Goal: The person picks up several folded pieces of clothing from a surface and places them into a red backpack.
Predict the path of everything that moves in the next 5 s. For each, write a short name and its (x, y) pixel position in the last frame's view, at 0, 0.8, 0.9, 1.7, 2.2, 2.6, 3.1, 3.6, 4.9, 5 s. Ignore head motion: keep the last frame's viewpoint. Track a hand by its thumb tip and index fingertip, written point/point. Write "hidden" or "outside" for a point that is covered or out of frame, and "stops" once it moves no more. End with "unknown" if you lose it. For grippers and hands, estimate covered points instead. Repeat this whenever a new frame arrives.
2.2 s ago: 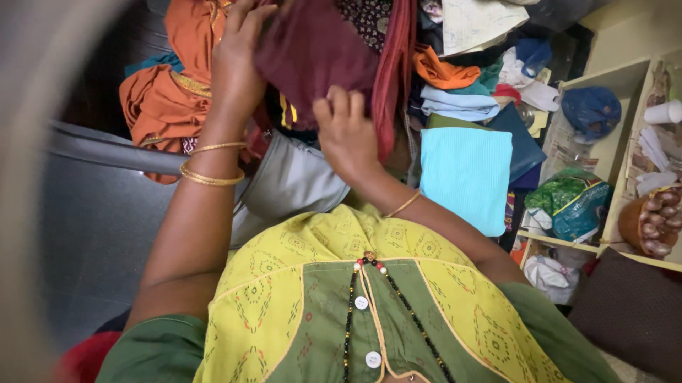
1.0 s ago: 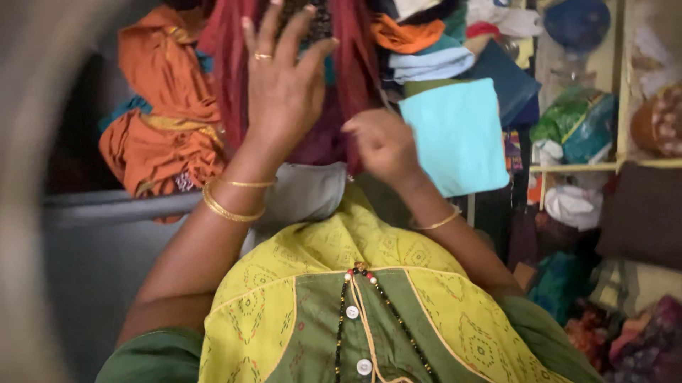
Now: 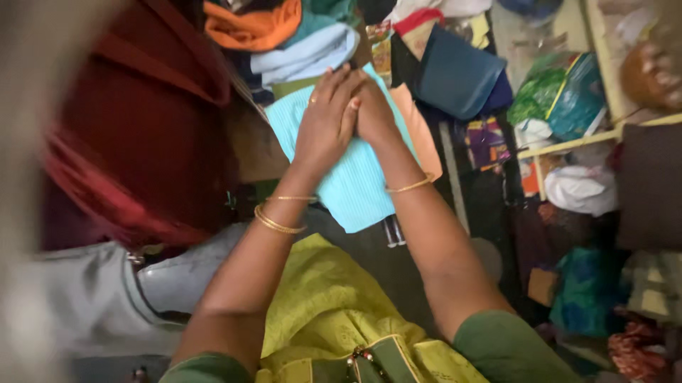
turquoise ribbed garment: (346, 154) (334, 128) (329, 124) (326, 123) (330, 135) (331, 123) (343, 138) (377, 176) (156, 369) (157, 370)
left hand: (355, 103)/(361, 76) (345, 121)/(342, 104) (358, 124)/(344, 105) (337, 98)/(322, 98) (323, 111)/(315, 91) (323, 89)/(321, 75) (352, 98)/(329, 77) (328, 152)/(327, 121) (115, 284)/(127, 267) (117, 280)/(132, 255)
right hand: (340, 91)/(336, 79) (364, 129)/(384, 105) (366, 128)/(375, 104) (353, 158)/(348, 142) (389, 138)/(386, 116) (370, 120)/(377, 94) (361, 184)/(399, 129) (407, 178)/(425, 144) (301, 199)/(259, 169) (290, 202)/(252, 175)

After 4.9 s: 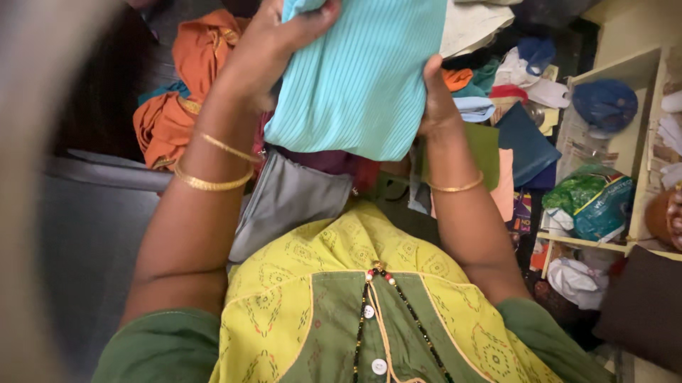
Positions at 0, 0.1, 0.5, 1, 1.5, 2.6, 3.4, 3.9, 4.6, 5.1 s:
turquoise ribbed garment: (357, 69) (351, 75) (311, 39) (325, 95) (331, 91) (309, 73) stops
olive green folded cloth: (469, 152) (469, 152) (469, 152) (469, 152) (469, 152) (460, 107) (457, 59) (435, 54) (431, 18) (395, 17)
red and grey backpack: (309, 170) (309, 170) (309, 170) (309, 170) (334, 64) (313, 47) (313, 47) (313, 47) (313, 47) (357, 71)
left hand: (333, 13)/(337, 12) (334, 12)/(340, 8) (305, 67)/(291, 32) (314, 104)/(316, 104) (312, 136)/(317, 139) (441, 106)/(456, 95) (425, 82)/(427, 93) (385, 36)/(436, 41) (341, 49)/(338, 23) (358, 29)/(357, 11)
right hand: (430, 68)/(389, 46) (418, 69)/(382, 47) (342, 41)/(338, 14) (340, 73)/(336, 62) (303, 106)/(304, 84) (491, 115)/(498, 105) (456, 93)/(473, 74) (420, 129)/(447, 88) outside unknown

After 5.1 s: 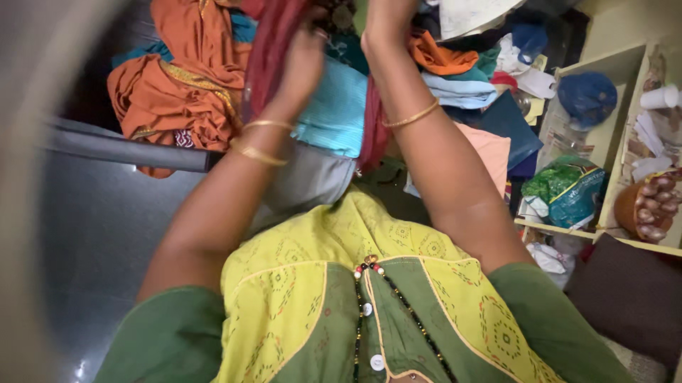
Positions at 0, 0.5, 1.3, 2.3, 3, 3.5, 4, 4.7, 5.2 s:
turquoise ribbed garment: (332, 109) (314, 110) (377, 161) stops
olive green folded cloth: (357, 19) (335, 14) (316, 51) (295, 34) stops
peach folded cloth: (485, 157) (485, 157) (485, 157) (442, 146) (458, 129) (477, 128) (580, 137) (481, 130) (480, 108)
red and grey backpack: (318, 80) (289, 72) stops
left hand: (322, 29)/(320, 8) (346, 138)/(344, 112) (348, 136)/(348, 104) (403, 100)/(414, 90) (416, 154)/(427, 133) (422, 150)/(439, 129) (392, 73)/(436, 79) (400, 76)/(438, 76) (426, 84)/(441, 97)

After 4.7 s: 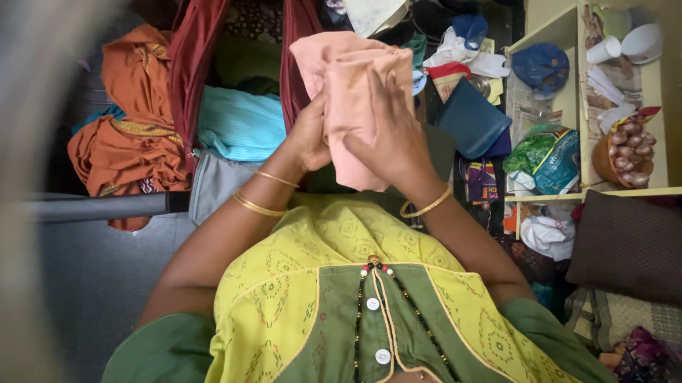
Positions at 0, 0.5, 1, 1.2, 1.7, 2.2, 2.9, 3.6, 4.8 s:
peach folded cloth: (355, 101) (361, 87) (346, 71) (350, 58) (325, 52) (324, 94) (315, 63) (298, 51) (298, 51)
dark grey folded garment: (439, 154) (439, 154) (439, 154) (439, 154) (439, 154) (439, 154) (439, 154) (439, 154) (455, 158)
red and grey backpack: (243, 90) (243, 90) (243, 90) (243, 90) (303, 108) (294, 93) (290, 88) (299, 91) (299, 91)
left hand: (329, 80)/(367, 81) (353, 86)/(374, 100) (353, 65)/(364, 43) (330, 15)/(338, 11) (292, 50)/outside (300, 63)/(280, 17) (291, 64)/(279, 24) (379, 75)/(379, 40) (437, 156)/(434, 149)
right hand: (341, 140)/(372, 63) (370, 99)/(391, 55) (386, 53)/(398, 7) (390, 32)/(390, 16) (346, 20)/(341, 20) (300, 49)/(307, 50) (278, 69)/(281, 63) (399, 95)/(393, 85) (455, 171)/(482, 164)

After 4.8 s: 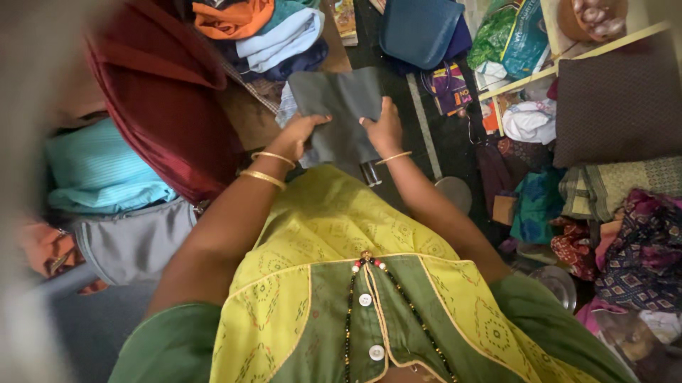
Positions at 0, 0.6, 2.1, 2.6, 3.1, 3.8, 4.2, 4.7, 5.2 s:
dark grey folded garment: (339, 115) (336, 61) outside (94, 101) (139, 90) (145, 79) (141, 64) (20, 108) (20, 108)
folded light blue jeans: (288, 106) (288, 106) (288, 106) (288, 106) (288, 106) (288, 106) (288, 106) (288, 106) (317, 110)
red and grey backpack: (139, 122) (139, 122) (139, 122) (139, 122) (139, 122) (141, 136) (145, 130) (125, 133) (91, 135)
left hand: (327, 119)/(325, 111) (317, 75)/(318, 55) (53, 158)/outside (157, 140)/(112, 102) (141, 97)/(182, 79) (155, 138)/(141, 138) (141, 129)/(119, 116) (145, 91)/(123, 66) (194, 95)/(185, 81)
right hand: (361, 119)/(384, 97) (390, 77)/(356, 72) unknown

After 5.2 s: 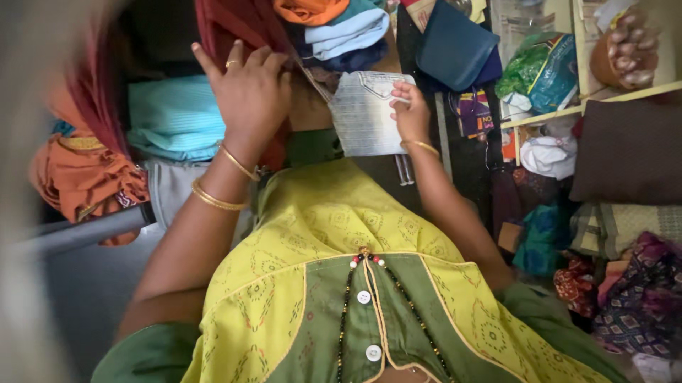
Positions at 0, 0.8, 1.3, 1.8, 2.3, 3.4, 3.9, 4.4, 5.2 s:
folded light blue jeans: (371, 113) (374, 116) (375, 117) (399, 82) (376, 93) (351, 77) (322, 76) (277, 89) (323, 119)
red and grey backpack: (181, 85) (183, 83) (179, 84) (186, 100) (186, 100) (186, 100) (258, 127) (257, 119) (297, 92)
left hand: (287, 70)/(281, 55) (281, 83)/(269, 77) (279, 81)/(270, 75) (271, 58)/(279, 24) (265, 105)/(305, 76) (237, 78)/(208, 39) (209, 114)/(211, 67) (215, 125)/(196, 64) (318, 114)/(324, 77)
right hand: (396, 102)/(395, 85) (402, 127)/(398, 127) (406, 132)/(403, 120) (466, 105)/(451, 71) (434, 104)/(438, 65) (382, 96)/(395, 58) (329, 93)/(399, 50) (319, 98)/(316, 73) (335, 119)/(337, 104)

